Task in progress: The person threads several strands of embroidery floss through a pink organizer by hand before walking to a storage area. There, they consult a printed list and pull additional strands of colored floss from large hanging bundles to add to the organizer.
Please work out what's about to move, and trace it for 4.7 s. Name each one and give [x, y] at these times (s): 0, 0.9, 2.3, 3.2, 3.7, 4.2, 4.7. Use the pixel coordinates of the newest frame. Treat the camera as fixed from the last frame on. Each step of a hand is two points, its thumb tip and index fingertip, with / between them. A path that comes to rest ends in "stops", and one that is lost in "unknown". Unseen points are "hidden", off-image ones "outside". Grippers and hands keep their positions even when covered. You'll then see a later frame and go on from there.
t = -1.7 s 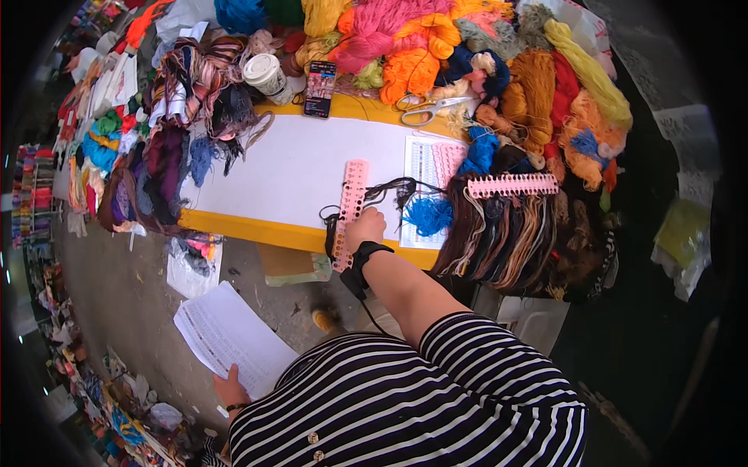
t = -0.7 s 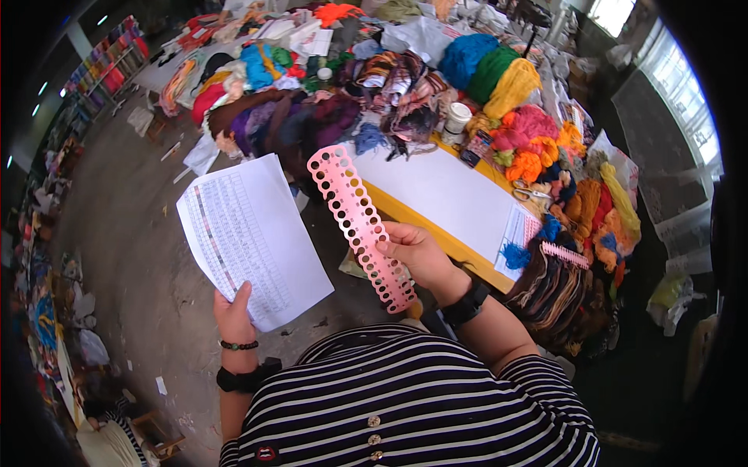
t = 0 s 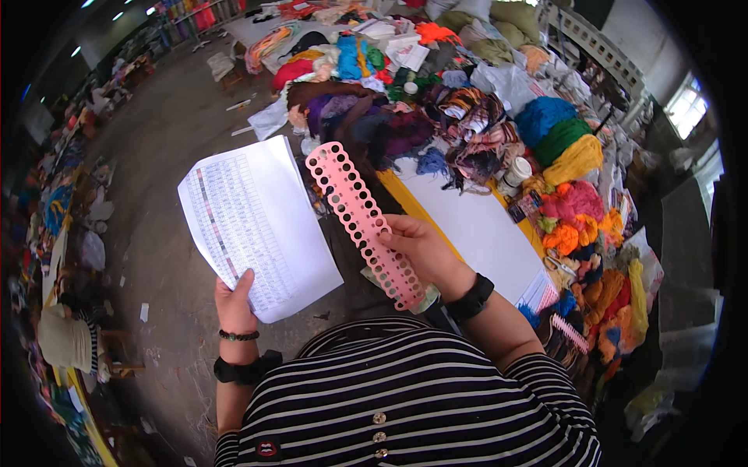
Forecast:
pink floss organizer with dark threads: [365, 224] [379, 283] [189, 235] [148, 133] [131, 121] [134, 96] [134, 85]
printed paper list: [259, 226] [268, 270] [141, 248] [115, 171] [106, 152] [114, 118] [118, 100]
left hand: [249, 273]/[241, 258] [276, 327]/[260, 308] [120, 272]/[125, 265] [99, 187]/[103, 185] [93, 164]/[97, 163] [103, 127]/[105, 126] [109, 106]/[112, 106]
right hand: [383, 235]/[369, 223] [339, 236]/[326, 252] [165, 226]/[169, 231] [146, 142]/[150, 125] [132, 129]/[133, 113] [137, 100]/[136, 89] [136, 88]/[136, 79]

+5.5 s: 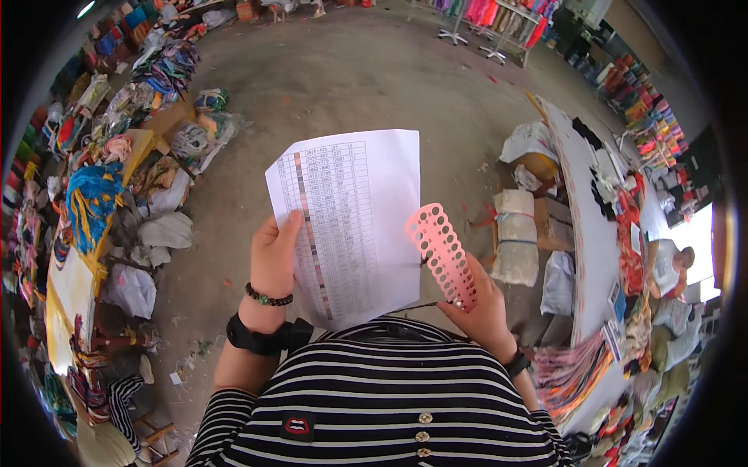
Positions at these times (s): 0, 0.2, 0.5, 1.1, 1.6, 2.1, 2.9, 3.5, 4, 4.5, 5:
pink floss organizer with dark threads: [445, 260] [451, 197] [459, 140] [470, 70] [488, 44] [493, 32] [502, 22] [521, 19] [539, 26] [566, 44] [577, 50]
printed paper list: [351, 225] [367, 164] [387, 103] [423, 40] [453, 23] [463, 14] [478, 9] [447, 19] [509, 18] [553, 28] [565, 33]
left hand: [295, 217]/[306, 208] [314, 156]/[325, 152] [344, 92]/[351, 93] [399, 28]/[403, 32] [435, 14]/[437, 16] [448, 3]/[449, 7] outside/[465, 3] [442, 9]/[438, 10] [509, 19]/[507, 19] [552, 26]/[553, 27] [565, 31]/[565, 32]
right hand: [444, 306]/[470, 257] [456, 237]/[472, 188] [463, 173]/[474, 136] [470, 84]/[481, 68] [491, 54]/[497, 43] [495, 39]/[499, 32] [503, 25]/[508, 22] [523, 23]/[526, 21] [540, 28]/[543, 27] [566, 45]/[570, 45] [577, 51]/[580, 52]

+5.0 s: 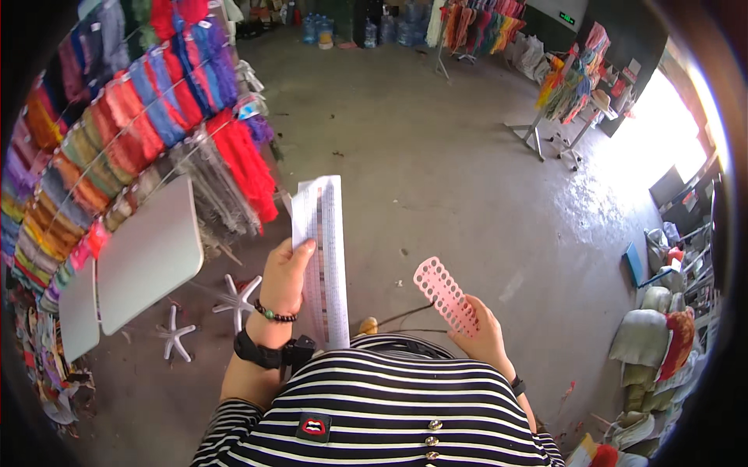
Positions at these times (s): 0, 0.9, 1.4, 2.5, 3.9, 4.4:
pink floss organizer with dark threads: [449, 299] [446, 91] [400, 51] [282, 35] [193, 63] [167, 78]
printed paper list: [323, 263] [395, 66] [354, 38] [266, 34] [184, 66] [157, 85]
left hand: [309, 242]/[320, 239] [378, 56]/[380, 62] [337, 34]/[339, 37] [255, 35]/[255, 36] [180, 68]/[178, 71] [152, 90]/[146, 95]
right hand: [454, 334]/[470, 298] [458, 101]/[456, 87] [408, 57]/[406, 47] [283, 32]/[284, 34] [193, 60]/[193, 62] [168, 74]/[168, 76]

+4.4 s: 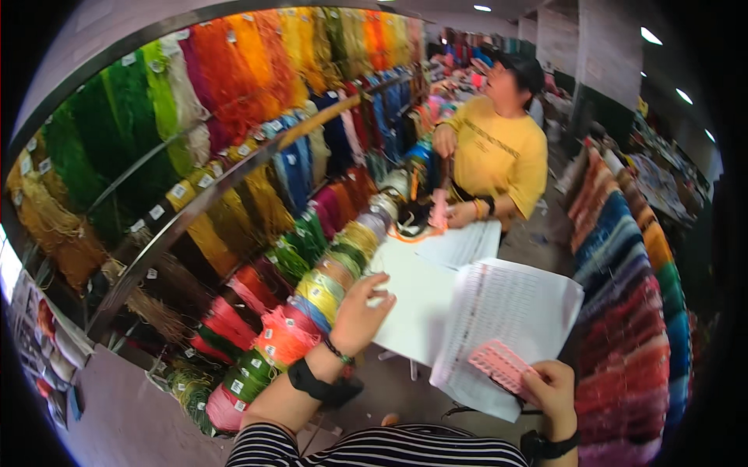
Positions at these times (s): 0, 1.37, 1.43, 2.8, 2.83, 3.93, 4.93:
pink floss organizer with dark threads: [514, 372] [490, 321] [489, 319] [483, 319] stops
printed paper list: [506, 335] [479, 291] [477, 290] [469, 288] stops
left hand: [393, 298]/[385, 277] [266, 64]/[263, 61] [267, 72]/[262, 70] [257, 47]/[252, 51] [256, 47]/[252, 50] [254, 50]/[251, 47] [256, 51]/[256, 51]
right hand: [526, 378]/[529, 376] [502, 320]/[503, 321] [501, 318]/[501, 318] [496, 317]/[496, 317] stops

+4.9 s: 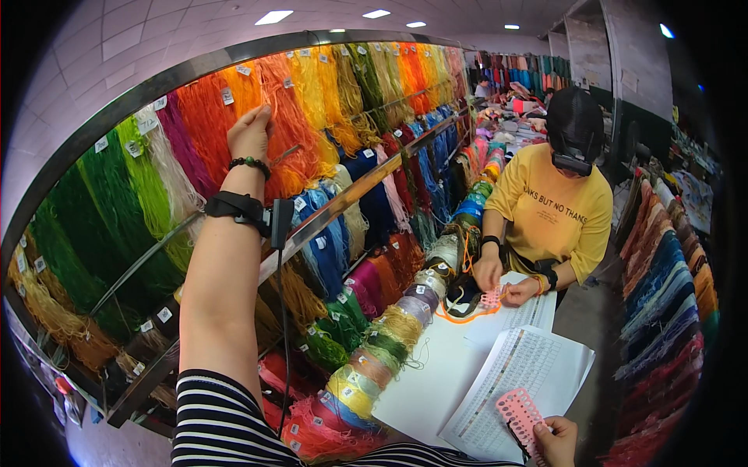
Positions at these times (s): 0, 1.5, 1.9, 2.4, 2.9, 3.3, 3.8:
pink floss organizer with dark threads: [527, 425] [527, 426] [527, 429] [546, 446] [590, 462] hidden hidden
printed paper list: [518, 392] [516, 394] [516, 397] [534, 412] [592, 431] hidden hidden
orange floss strands: [271, 111] [288, 123] [284, 131] [382, 285] [501, 416] [561, 415] [648, 428]
left hand: [268, 107]/[269, 106] [283, 130]/[292, 120] [284, 133]/[292, 133] [462, 427]/[462, 425] [509, 379]/[512, 386] [577, 387]/[576, 396] [659, 411]/[655, 418]
right hand: [541, 424]/[539, 423] [540, 426]/[539, 425] [540, 430]/[539, 428] [556, 446]/[557, 447] [593, 464]/[590, 464] unknown

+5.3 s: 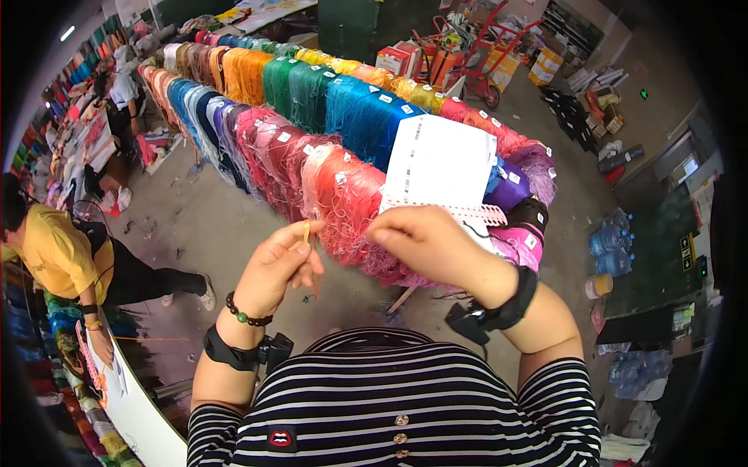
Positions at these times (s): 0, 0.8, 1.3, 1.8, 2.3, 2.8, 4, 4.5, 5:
orange floss strands: [307, 233] [351, 255] [363, 249] [368, 257] [376, 257] stops
left hand: [306, 243]/[320, 229] [346, 253]/[360, 235] [369, 264]/[370, 233] [363, 258]/[374, 245] [369, 257]/[380, 247] [363, 260]/[374, 249] [361, 262]/[372, 249] [373, 268]/[379, 242] [368, 258]/[377, 246]
right hand: [382, 235]/[377, 229] [362, 260]/[360, 269] [370, 260]/[364, 262] [378, 265]/[373, 271] [388, 266]/[385, 278] [380, 271]/[375, 279] [385, 255]/[378, 256] [384, 259]/[376, 265] [380, 262]/[376, 267]

